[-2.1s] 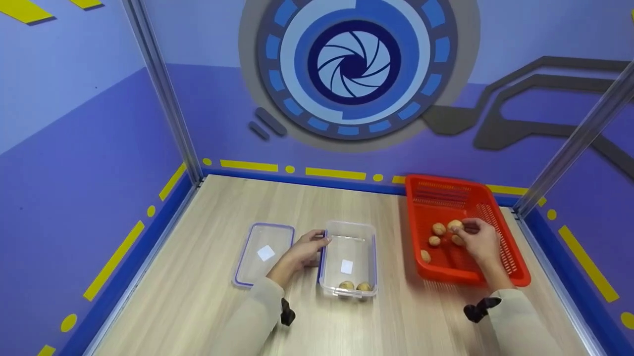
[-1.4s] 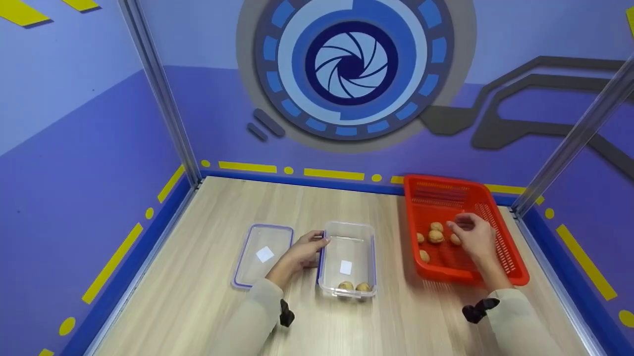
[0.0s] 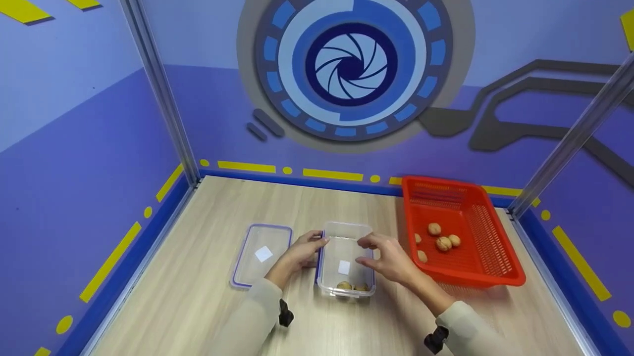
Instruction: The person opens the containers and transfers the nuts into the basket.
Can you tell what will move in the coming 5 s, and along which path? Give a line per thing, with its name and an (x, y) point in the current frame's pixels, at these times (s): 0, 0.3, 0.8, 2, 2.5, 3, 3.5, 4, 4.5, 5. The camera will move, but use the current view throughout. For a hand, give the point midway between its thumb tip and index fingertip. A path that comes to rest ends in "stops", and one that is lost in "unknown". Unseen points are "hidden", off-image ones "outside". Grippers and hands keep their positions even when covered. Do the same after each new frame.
round tan walnut: (344, 288) (344, 288) hidden (344, 285) (344, 284) (342, 279) (357, 258) (383, 236) (411, 220) (433, 218)
right hand: (360, 256) (350, 265) (344, 280) (343, 285) (344, 284) (344, 280) (358, 260) (386, 238) (415, 222) (437, 219)

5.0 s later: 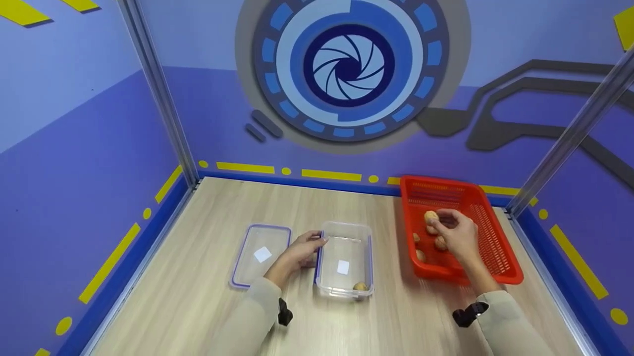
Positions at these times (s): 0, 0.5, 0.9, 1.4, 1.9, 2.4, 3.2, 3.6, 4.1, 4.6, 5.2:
round tan walnut: (431, 218) (438, 224) (437, 225) (427, 236) stops
right hand: (435, 219) (442, 224) (443, 226) (444, 224) (416, 220) (379, 235) (354, 269) (354, 278) stops

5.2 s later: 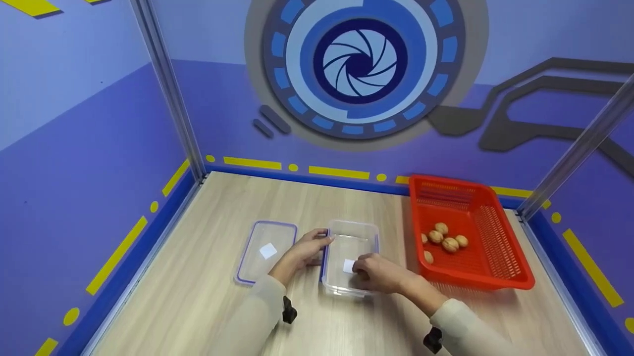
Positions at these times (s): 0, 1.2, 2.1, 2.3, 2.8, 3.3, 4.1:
round tan walnut: (363, 281) (379, 247) (429, 222) (435, 222) (443, 228) stops
right hand: (359, 280) (379, 250) (433, 222) (438, 222) (447, 227) (446, 229) (442, 231)

